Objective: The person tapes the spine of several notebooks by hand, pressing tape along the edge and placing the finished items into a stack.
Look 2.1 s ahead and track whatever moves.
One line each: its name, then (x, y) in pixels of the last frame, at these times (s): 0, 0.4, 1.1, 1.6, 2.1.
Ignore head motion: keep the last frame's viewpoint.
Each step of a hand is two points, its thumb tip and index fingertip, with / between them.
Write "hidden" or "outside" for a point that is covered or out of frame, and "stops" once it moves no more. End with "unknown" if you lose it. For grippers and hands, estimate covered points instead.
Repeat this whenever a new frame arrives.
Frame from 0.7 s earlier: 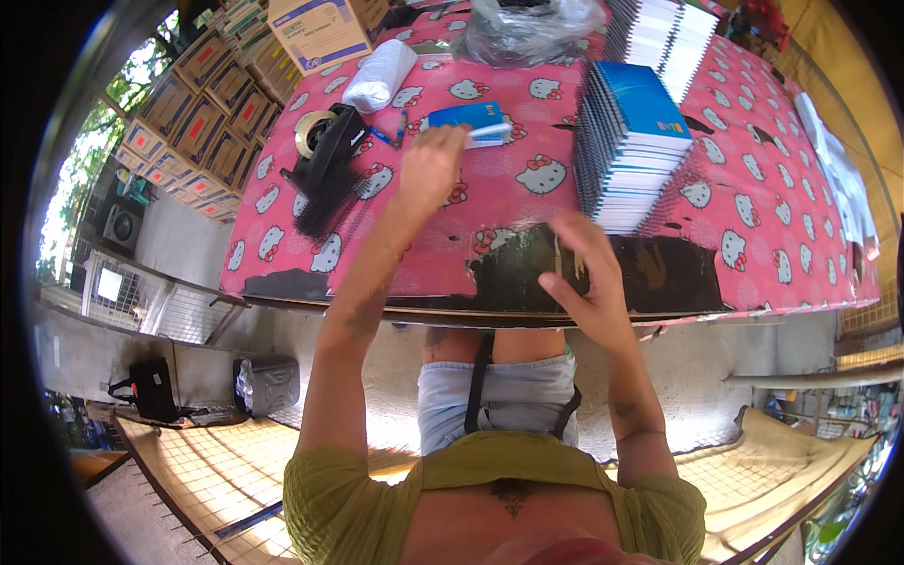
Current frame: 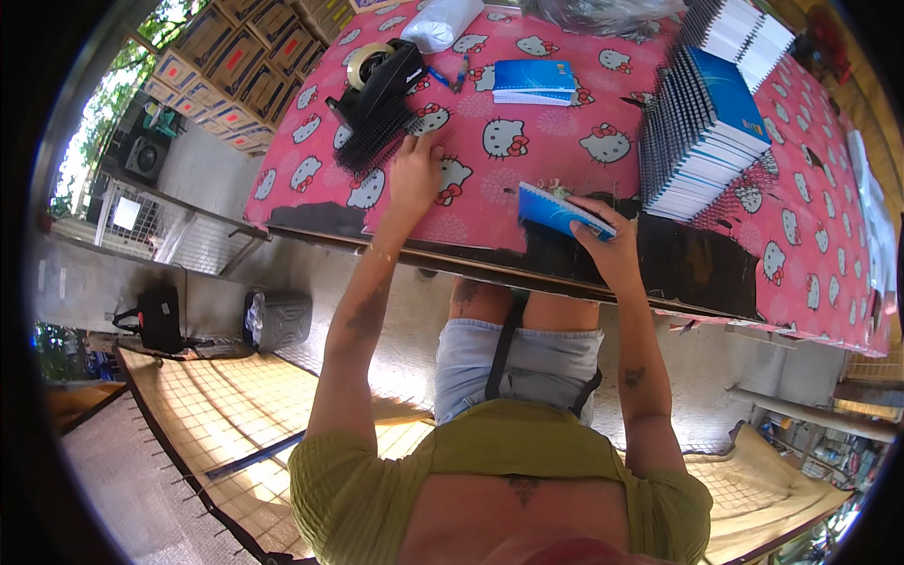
black spiral binding coil: hidden (488, 187) (492, 184) (502, 199) (519, 203)
left hand: (435, 147)/(435, 125) (508, 202)/(511, 186) (524, 204)/(525, 187) (547, 243)/(525, 185) (546, 270)/(528, 212)

